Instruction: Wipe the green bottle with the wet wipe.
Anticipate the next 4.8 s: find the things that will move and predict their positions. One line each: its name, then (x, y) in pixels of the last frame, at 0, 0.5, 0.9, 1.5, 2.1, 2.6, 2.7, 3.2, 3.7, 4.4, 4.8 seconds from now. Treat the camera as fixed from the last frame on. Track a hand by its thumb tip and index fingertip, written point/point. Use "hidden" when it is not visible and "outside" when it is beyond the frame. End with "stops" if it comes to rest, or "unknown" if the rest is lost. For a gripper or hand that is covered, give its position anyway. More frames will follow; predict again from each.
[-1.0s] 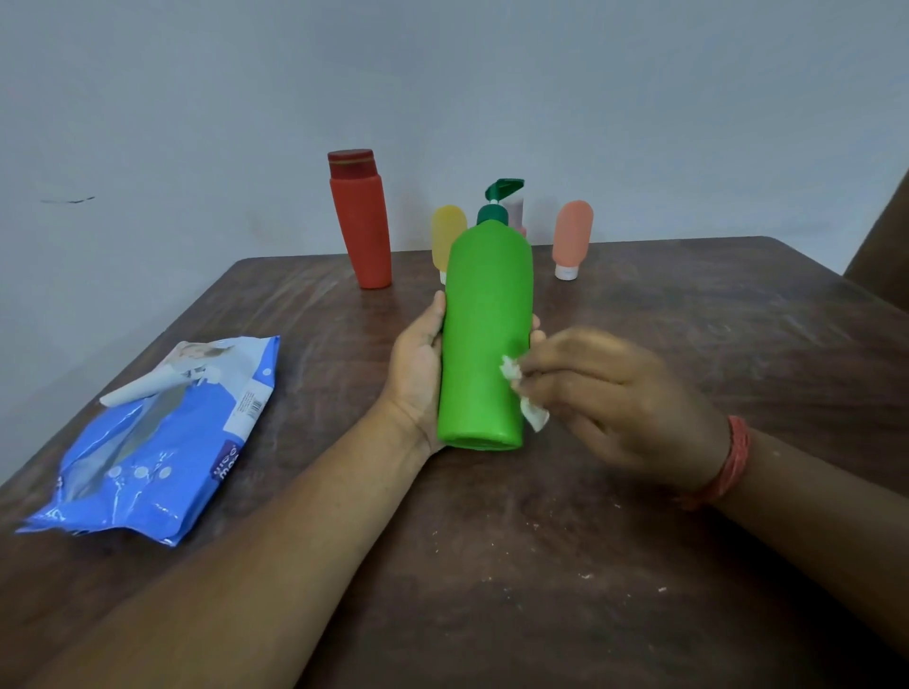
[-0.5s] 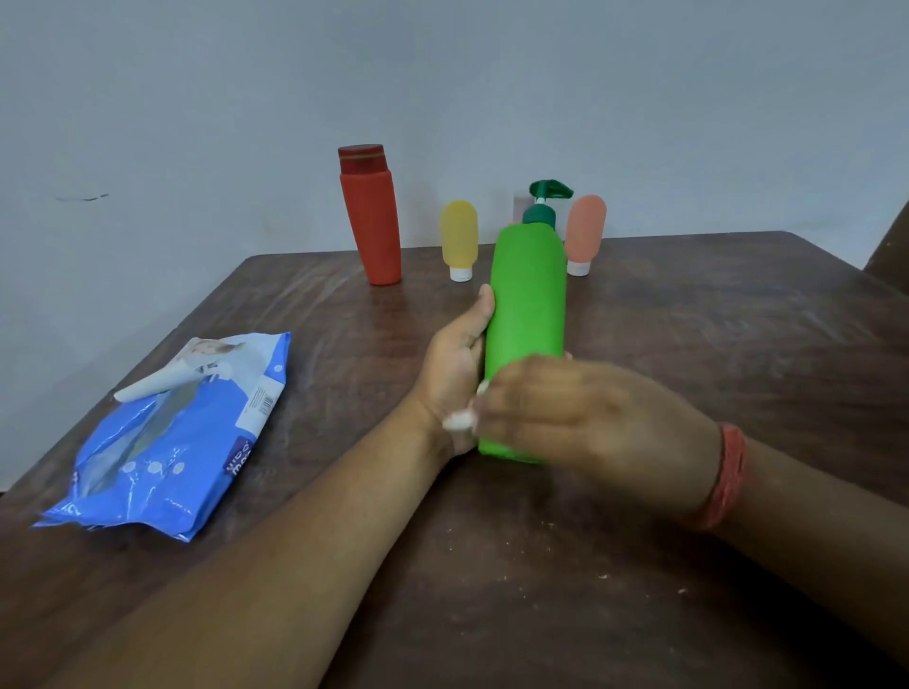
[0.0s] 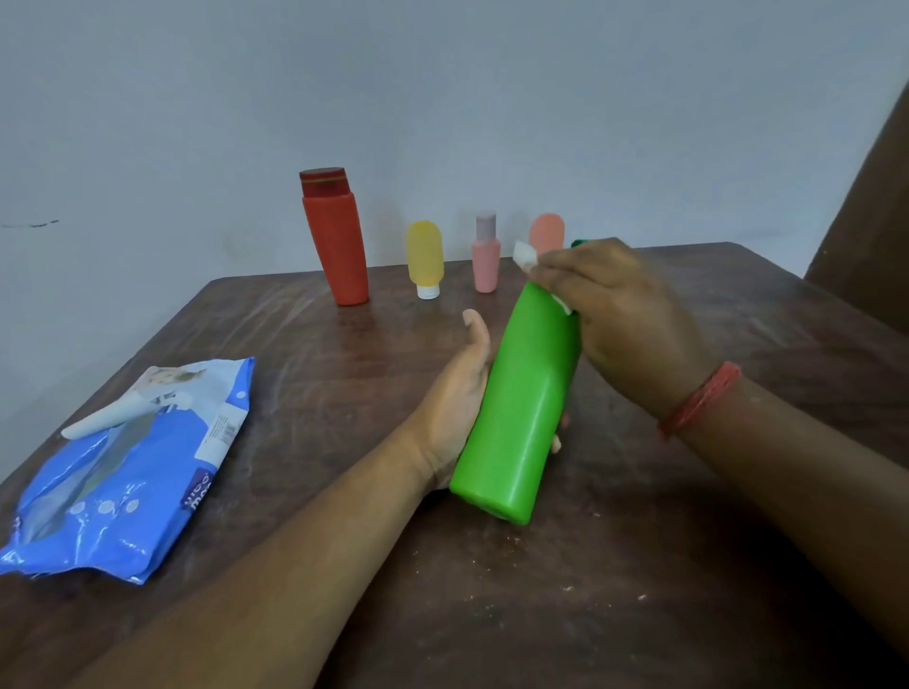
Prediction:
green pump bottle: (527, 391) (472, 353) (435, 336) (454, 334) (445, 331) (440, 331) (448, 330) (496, 323) (494, 313) (512, 301) (654, 236)
white wet wipe: (534, 269) (516, 343) (487, 391) (442, 441) (481, 409) (439, 416) (440, 401) (551, 303) (550, 326) (634, 287) (771, 269)
left hand: (481, 309)/(573, 357) (434, 306)/(509, 324) (390, 302)/(478, 307) (417, 299)/(508, 316) (393, 294)/(483, 299) (402, 305)/(482, 319) (415, 307)/(480, 323) (456, 300)/(510, 304) (445, 313)/(481, 300) (545, 402)/(486, 355) (669, 323)/(610, 290)
right hand: (570, 288)/(536, 267) (523, 355)/(510, 340) (506, 387)/(487, 376) (478, 446)/(464, 434) (505, 399)/(490, 403) (470, 404)/(464, 410) (472, 394)/(460, 403) (552, 308)/(557, 294) (543, 319)/(550, 308) (645, 286)/(646, 285) (782, 271)/(778, 271)

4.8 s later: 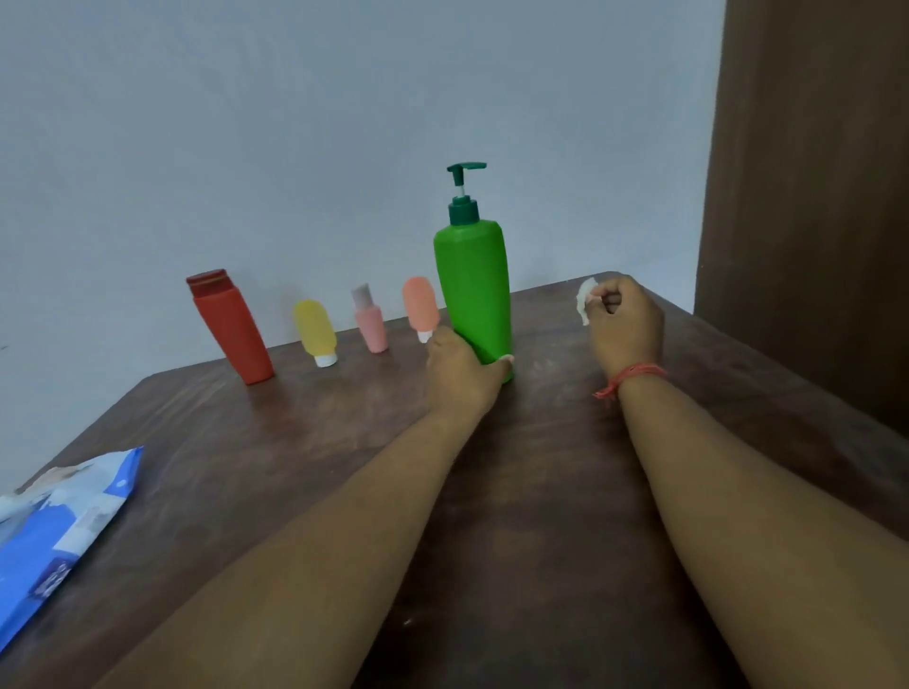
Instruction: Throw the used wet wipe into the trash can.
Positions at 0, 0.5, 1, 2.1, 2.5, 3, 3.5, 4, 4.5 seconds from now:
green pump bottle: (476, 287) (482, 251) (476, 252) (478, 258) (478, 258) (478, 258) (478, 258) (478, 258) hidden
white wet wipe: (585, 298) (596, 286) (584, 291) (318, 437) (373, 373) (352, 299) (191, 331) outside outside
left hand: (510, 359)/(457, 338) (512, 311)/(462, 299) (509, 310)/(457, 305) (325, 435)/(315, 422) (352, 367)/(348, 358) (344, 297)/(348, 313) (175, 314)/(172, 322) outside outside
right hand: (595, 299)/(590, 300) (609, 282)/(605, 282) (595, 288)/(591, 287) (321, 429)/(328, 440) (383, 357)/(383, 366) (362, 300)/(356, 297) (200, 319)/(191, 331) outside outside

